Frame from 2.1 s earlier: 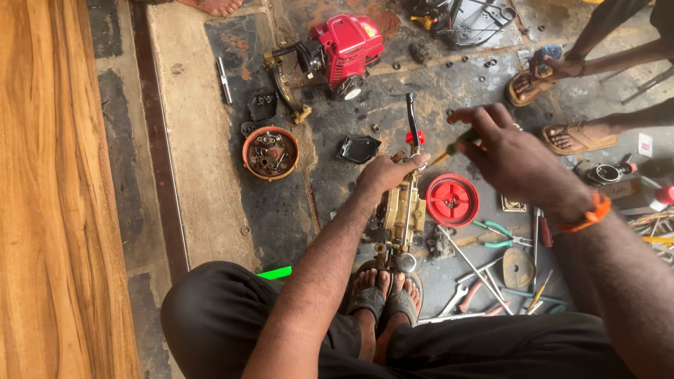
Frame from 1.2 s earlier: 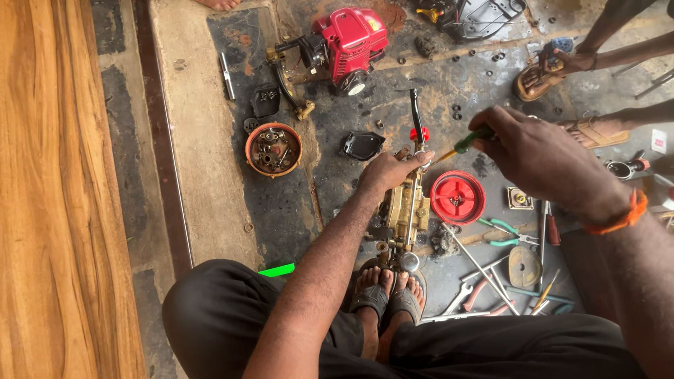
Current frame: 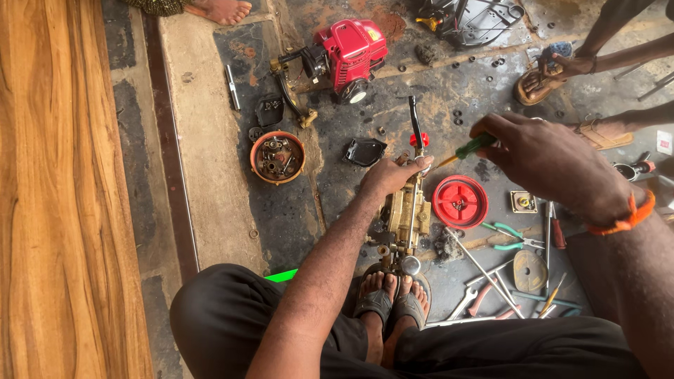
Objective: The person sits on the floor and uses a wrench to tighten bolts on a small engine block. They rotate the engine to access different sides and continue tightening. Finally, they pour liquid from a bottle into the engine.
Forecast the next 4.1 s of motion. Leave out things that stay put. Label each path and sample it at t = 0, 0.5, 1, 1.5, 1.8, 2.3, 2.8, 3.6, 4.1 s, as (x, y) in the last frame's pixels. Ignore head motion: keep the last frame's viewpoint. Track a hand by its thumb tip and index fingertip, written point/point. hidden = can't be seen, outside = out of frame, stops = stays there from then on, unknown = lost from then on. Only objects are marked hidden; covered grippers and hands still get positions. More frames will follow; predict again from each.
green-handled screwdriver: (464, 151) (462, 149) (463, 148) (537, 184) (523, 289) (485, 310) stops
steel T-handle socket wrench: (485, 274) (485, 274) (485, 274) (485, 274) (485, 274) (502, 274) (524, 266) (571, 188) (595, 269)
brass pump engine block: (408, 216) (408, 216) (408, 213) (417, 214) (424, 221) (424, 221) (424, 221) (411, 222) (410, 225)
left hand: (429, 163)/(406, 185) (429, 162)/(405, 179) (429, 158)/(407, 173) (426, 161)/(403, 181) (409, 177)/(382, 165) (239, 254)/(246, 250) (265, 266)/(249, 258) (411, 200)/(365, 195) (445, 216)/(397, 183)
right hand: (463, 146)/(464, 135) (478, 139)/(509, 139) (460, 145)/(463, 129) (574, 181)/(584, 178) (529, 275)/(528, 268) (487, 278)/(495, 270) (536, 296)/(528, 282) (614, 277)/(612, 224) (649, 254)/(600, 257)

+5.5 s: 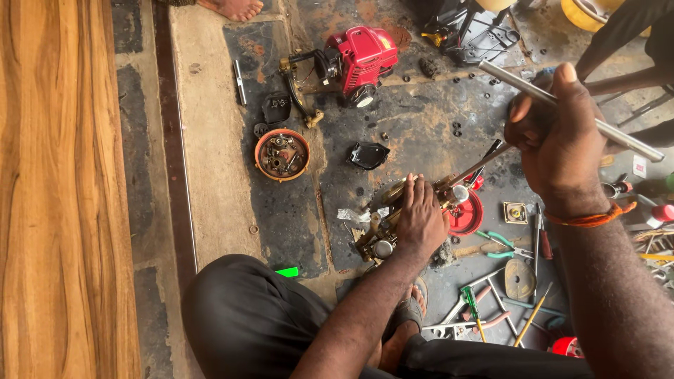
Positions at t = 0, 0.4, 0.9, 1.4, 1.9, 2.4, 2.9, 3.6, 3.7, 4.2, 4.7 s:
steel T-handle socket wrench: (505, 147) (514, 124) (484, 124) (510, 97) (493, 105) (472, 100) (474, 116) (479, 112) (489, 108) (650, 61) (649, 170)
left hand: (447, 212)/(427, 184) (449, 209)/(426, 183) (447, 210)/(429, 181) (446, 210)/(429, 186) (449, 207)/(430, 184) (452, 205)/(433, 182) (453, 206)/(434, 180) (453, 206)/(435, 181) (452, 208)/(433, 183) (453, 208)/(437, 180) (460, 205)/(436, 184)
right hand: (573, 71)/(530, 119) (544, 49)/(511, 72) (485, 62)/(477, 60) (493, 58)/(482, 25) (467, 78)/(451, 46) (471, 83)/(462, 38) (470, 85)/(456, 74) (490, 47)/(462, 94) (543, 50)/(476, 92) outside/(616, 122) outside/(626, 194)

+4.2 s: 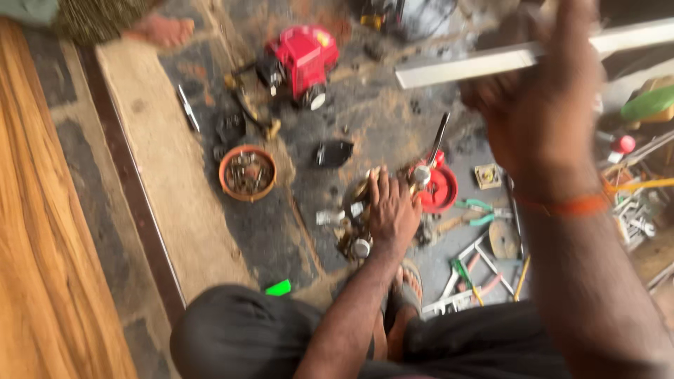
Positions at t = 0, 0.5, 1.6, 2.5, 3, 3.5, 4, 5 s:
steel T-handle socket wrench: (505, 68) (504, 160) (496, 154) (550, 154) (443, 223) (499, 146) (494, 158) (467, 183)
left hand: (419, 197)/(399, 174) (426, 193)/(400, 177) (425, 190)/(401, 170) (431, 189)/(407, 172) (434, 195)/(411, 177) (430, 190)/(408, 169) (427, 193)/(401, 178) (422, 191)/(398, 181)
right hand: (586, 15)/(533, 99) (626, 94)/(562, 160) (484, 97)/(435, 80) (625, 100)/(563, 40) (466, 223)/(477, 226) (493, 104)/(483, 71) (579, 102)/(513, 151) (457, 164)/(450, 127)

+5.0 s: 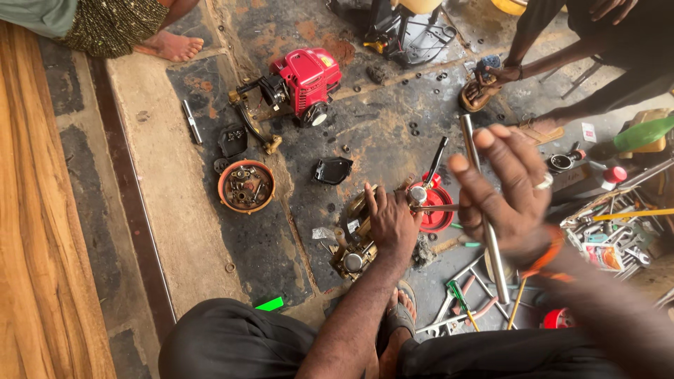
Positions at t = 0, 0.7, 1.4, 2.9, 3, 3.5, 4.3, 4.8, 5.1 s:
steel T-handle socket wrench: (467, 207) (465, 209) (454, 199) (468, 202) (479, 216) (468, 214) (477, 204) (503, 193) (501, 215)
left hand: (422, 209)/(398, 198) (424, 207)/(401, 195) (420, 208)/(397, 194) (420, 213)/(403, 192) (421, 215)/(405, 193) (420, 210)/(396, 193) (422, 214)/(398, 201) (423, 214)/(395, 190) (429, 216)/(395, 177)
right hand: (456, 188)/(451, 152) (461, 195)/(435, 179) (468, 202)/(470, 147) (459, 206)/(445, 206) (474, 205)/(469, 181) (489, 280)/(459, 207) (486, 164)/(505, 193) (557, 170)/(573, 149) (627, 222)/(558, 168)

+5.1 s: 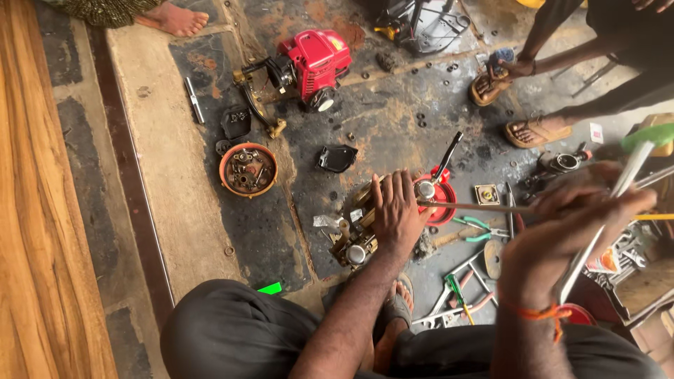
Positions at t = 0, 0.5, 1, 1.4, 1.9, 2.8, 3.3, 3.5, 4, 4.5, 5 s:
steel T-handle socket wrench: (516, 210) (485, 158) (440, 142) (426, 150) (395, 173) (446, 156) (441, 156) (440, 156) (448, 132) (427, 114) (530, 180)
left hand: (434, 209)/(402, 168) (427, 202)/(382, 167) (427, 204)/(384, 169) (426, 204)/(383, 169) (427, 205)/(386, 174) (425, 212)/(385, 183) (427, 216)/(389, 186) (426, 217)/(387, 186) (426, 211)/(385, 184) (424, 207)/(386, 181) (430, 213)/(400, 176)
right hand: (651, 220)/(578, 164) (643, 109)/(529, 143) (491, 57)/(435, 109) (398, 112)/(388, 91) (413, 167)/(400, 148) (432, 162)/(420, 127) (402, 109)/(442, 123) (423, 88)/(451, 121) (436, 68)/(436, 68) (416, 51)/(424, 65) outside/(582, 182)

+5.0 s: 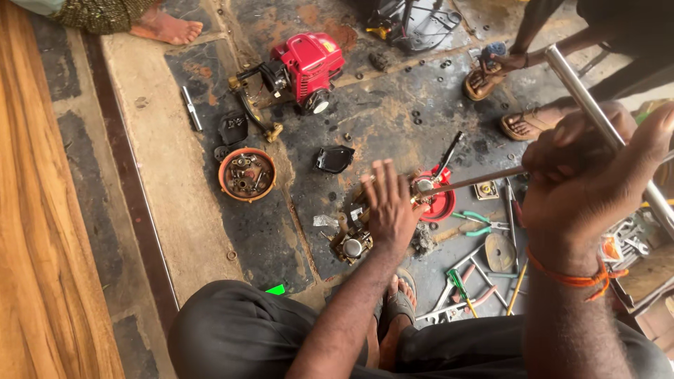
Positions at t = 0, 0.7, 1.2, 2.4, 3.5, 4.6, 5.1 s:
steel T-handle socket wrench: (516, 171) (501, 187) (490, 184) (632, 259) hidden hidden (616, 249)
brass pump engine block: (379, 214) (376, 214) (371, 215) (376, 215) (404, 208) (387, 195) (385, 209)
left hand: (427, 209)/(396, 174) (424, 207)/(401, 187) (424, 206)/(397, 189) (378, 180)/(377, 177) (387, 193)/(379, 160) (375, 166)/(359, 156) (375, 192)/(345, 189)
right hand: (669, 139)/(567, 170) (594, 161)/(539, 173) (482, 166)/(520, 163) outside unknown

